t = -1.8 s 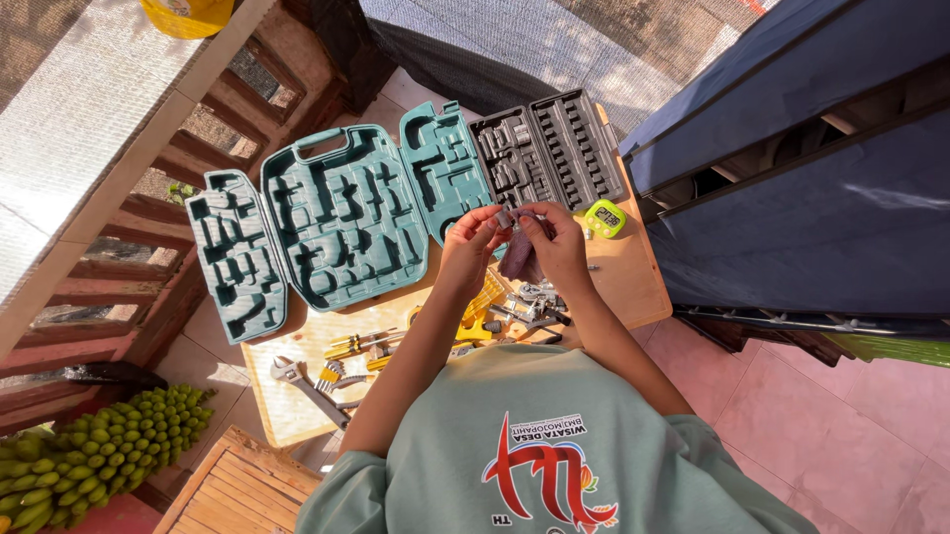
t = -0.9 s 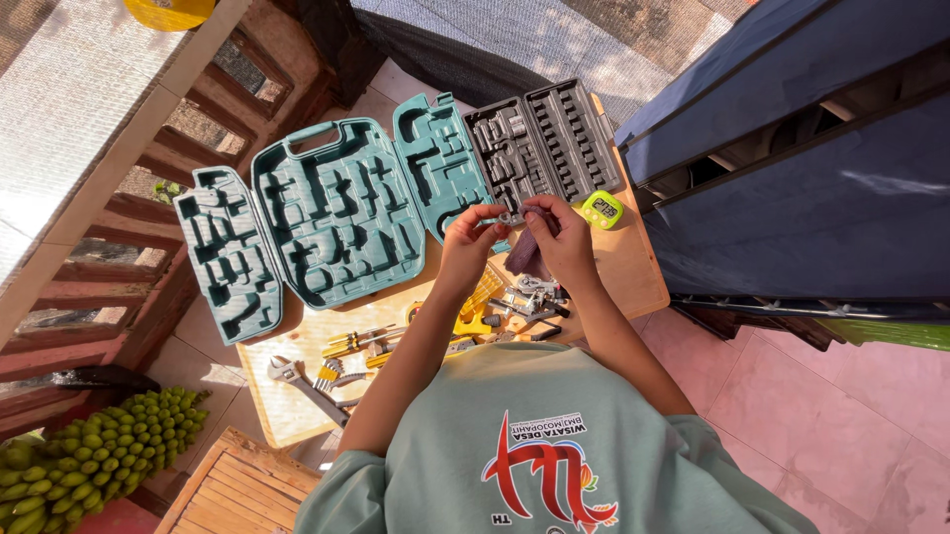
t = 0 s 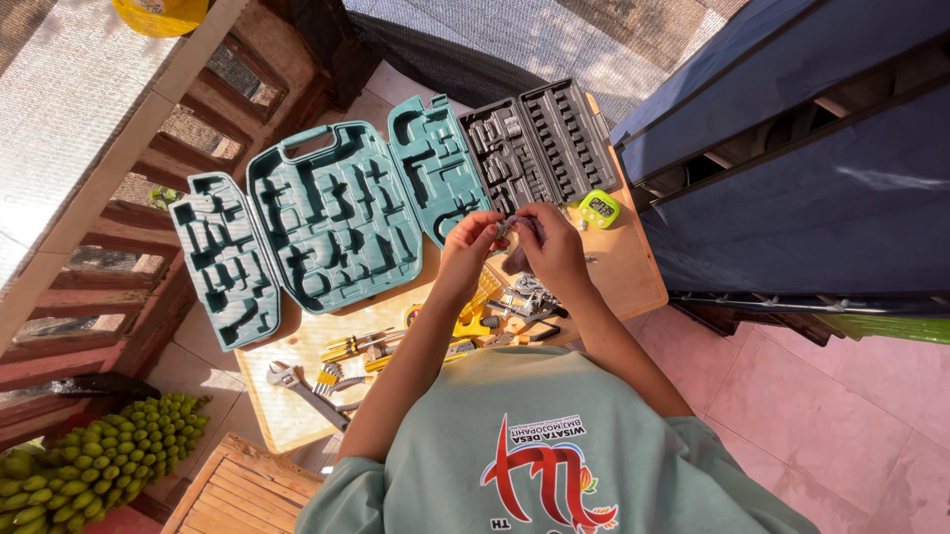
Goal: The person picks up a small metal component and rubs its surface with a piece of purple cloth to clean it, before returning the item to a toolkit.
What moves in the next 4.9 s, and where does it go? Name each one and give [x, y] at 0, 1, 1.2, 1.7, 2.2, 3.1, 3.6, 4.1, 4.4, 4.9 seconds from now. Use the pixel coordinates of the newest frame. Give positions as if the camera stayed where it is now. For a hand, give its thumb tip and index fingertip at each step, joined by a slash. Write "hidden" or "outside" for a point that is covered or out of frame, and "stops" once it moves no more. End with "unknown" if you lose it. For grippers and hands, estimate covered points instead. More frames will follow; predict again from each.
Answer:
purple cloth: [520, 249] [511, 274] [510, 273] [505, 278] [505, 278] [505, 278] [505, 278] [505, 278] [505, 278] [527, 247]
small metal socket: [503, 227] [491, 252] [494, 252] [509, 222] [529, 159] [509, 124] [506, 126] [511, 136] stops
left hand: [496, 227]/[501, 217] [486, 248]/[497, 241] [491, 250]/[495, 242] [500, 223]/[504, 220] [515, 194]/[511, 185] [518, 182]/[498, 160] [517, 183]/[498, 158] [507, 190]/[500, 171] [496, 214]/[497, 203] [503, 235]/[496, 224]
right hand: [520, 224]/[522, 213] [512, 261]/[511, 250] [506, 263]/[501, 245] [512, 236]/[506, 223] [531, 178]/[530, 168] [514, 153]/[509, 140] [511, 153]/[506, 139] [519, 172]/[515, 163] [520, 235]/[515, 233] [540, 242]/[543, 238]

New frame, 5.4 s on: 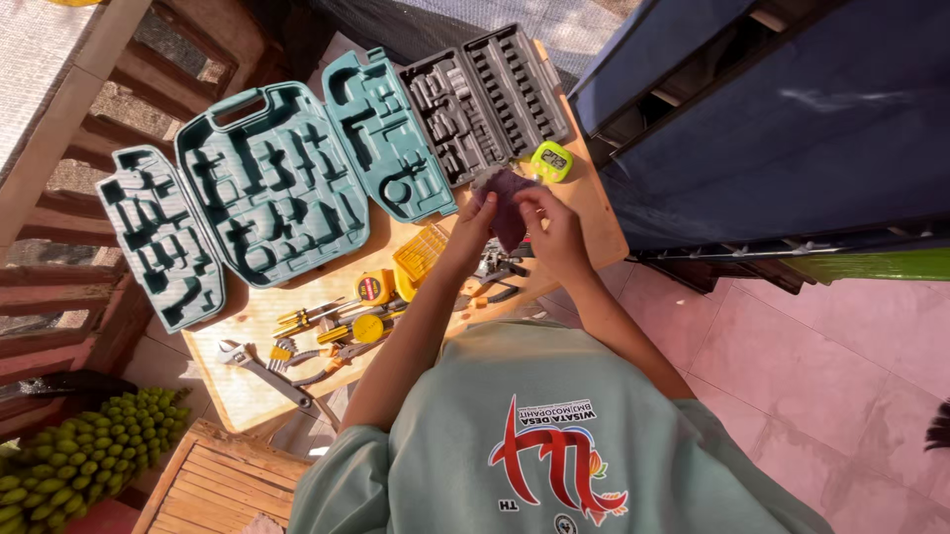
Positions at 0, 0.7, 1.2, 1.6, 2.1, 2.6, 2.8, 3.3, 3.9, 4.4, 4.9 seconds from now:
purple cloth: [506, 205] [510, 194] [518, 212] [507, 210] [514, 207] [513, 202] [509, 202] [530, 196] [564, 214] [570, 215] [513, 191]
left hand: [492, 194]/[506, 190] [490, 201]/[470, 182] [519, 205]/[528, 199] [492, 193]/[511, 187] [485, 186]/[522, 186] [479, 188]/[473, 169] [504, 206]/[481, 169] [481, 203]/[475, 176] [484, 204]/[486, 188] [495, 198]/[493, 192] [504, 200]/[502, 177]
right hand: [523, 206]/[519, 197] [540, 182]/[541, 180] [527, 185]/[525, 175] [521, 184]/[525, 176] [518, 191]/[519, 171] [515, 190]/[511, 176] [516, 191]/[517, 175] [540, 175]/[534, 167] [570, 194]/[566, 192] [568, 194]/[570, 195] [509, 195]/[505, 179]

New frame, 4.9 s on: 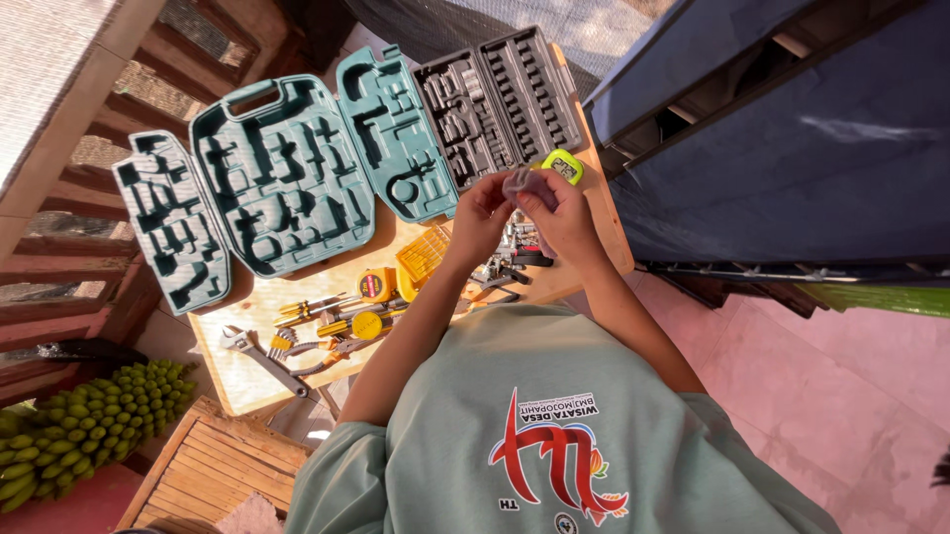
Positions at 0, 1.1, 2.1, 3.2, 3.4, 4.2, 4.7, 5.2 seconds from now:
purple cloth: [527, 193] [531, 205] [522, 207] [521, 211] [520, 211] [525, 218] stops
left hand: [517, 201]/[518, 178] [500, 203]/[502, 182] [503, 197]/[505, 177] [493, 196]/[489, 181] [498, 200]/[497, 186] [506, 214]/[501, 194] [508, 215]/[503, 208] [507, 213]/[504, 204]

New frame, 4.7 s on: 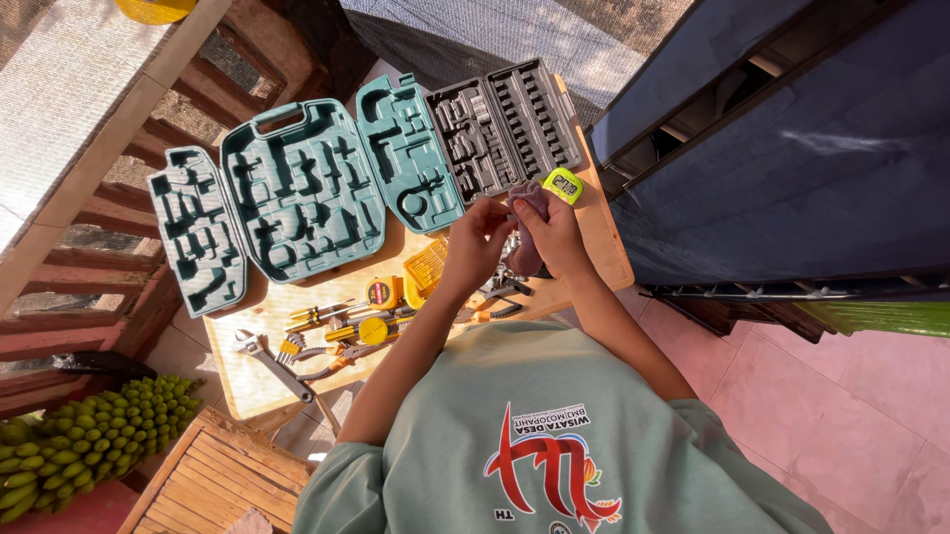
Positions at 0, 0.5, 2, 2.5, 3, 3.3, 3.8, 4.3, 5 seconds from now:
left hand: [510, 225]/[506, 219] [510, 223]/[508, 215] [500, 208]/[497, 199] [498, 209]/[495, 202] [505, 210]/[503, 202] [502, 201]/[505, 209] [505, 214]/[499, 194] [506, 212]/[504, 211] [502, 212]/[501, 202]

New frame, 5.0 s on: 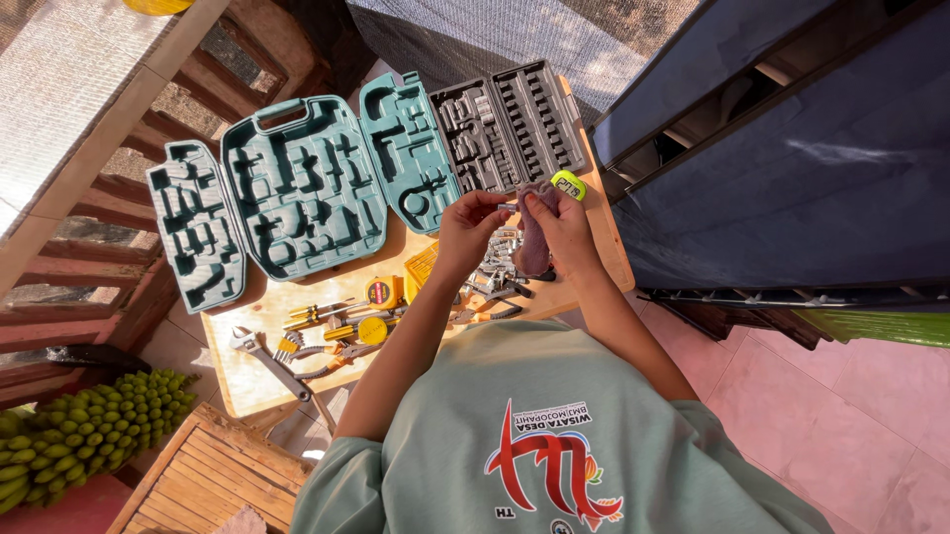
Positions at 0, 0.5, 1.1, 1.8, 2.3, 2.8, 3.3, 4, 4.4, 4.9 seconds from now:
purple cloth: [533, 233] [529, 233] [533, 230] [531, 235] [541, 229] [535, 233] [529, 225] [539, 219] [521, 208] [534, 233]
small metal socket: [506, 208] [504, 200] [509, 207] [514, 212] [510, 209] [513, 206] [511, 200] [495, 186] stops
left hand: [506, 212]/[505, 202] [496, 204]/[499, 193] [511, 218]/[509, 198] [515, 218]/[510, 210] [508, 216]/[504, 208] [509, 215]/[504, 205] [507, 200]/[505, 201] [491, 193]/[492, 184] [494, 191]/[501, 186] [490, 191]/[493, 183]
right hand: [532, 198]/[524, 196] [516, 210]/[515, 200] [519, 217]/[516, 202] [525, 203]/[520, 200] [534, 193]/[529, 190] [530, 204]/[521, 196] [520, 193]/[516, 192] [528, 188]/[528, 178] [521, 208]/[514, 193] [529, 194]/[527, 186]

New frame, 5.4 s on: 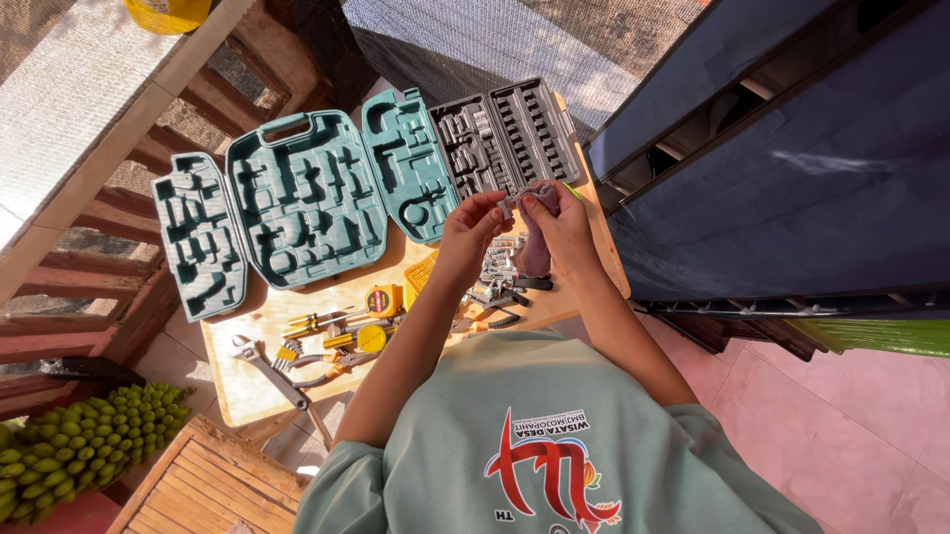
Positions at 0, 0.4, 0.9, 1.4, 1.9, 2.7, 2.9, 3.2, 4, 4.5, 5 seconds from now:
purple cloth: [534, 234] [531, 238] [528, 238] [526, 241] [523, 244] [527, 244] [526, 244] [543, 212] [539, 231] [528, 249] [526, 230]
left hand: [500, 211]/[504, 197] [498, 209]/[502, 195] [496, 211]/[502, 201] [503, 214]/[512, 203] [502, 218]/[498, 202] [512, 224]/[509, 212] [510, 222]/[512, 208] [508, 226]/[512, 209] [485, 208]/[485, 204] [486, 212]/[487, 208] [497, 219]/[492, 209]
right hand: [527, 197]/[528, 192] [524, 200]/[526, 196] [513, 215]/[515, 206] [511, 216]/[510, 204] [513, 215]/[507, 207] [515, 211]/[514, 212] [520, 213]/[521, 204] [530, 218]/[530, 204] [527, 220]/[526, 207] [514, 222]/[509, 213] [507, 221]/[516, 211]

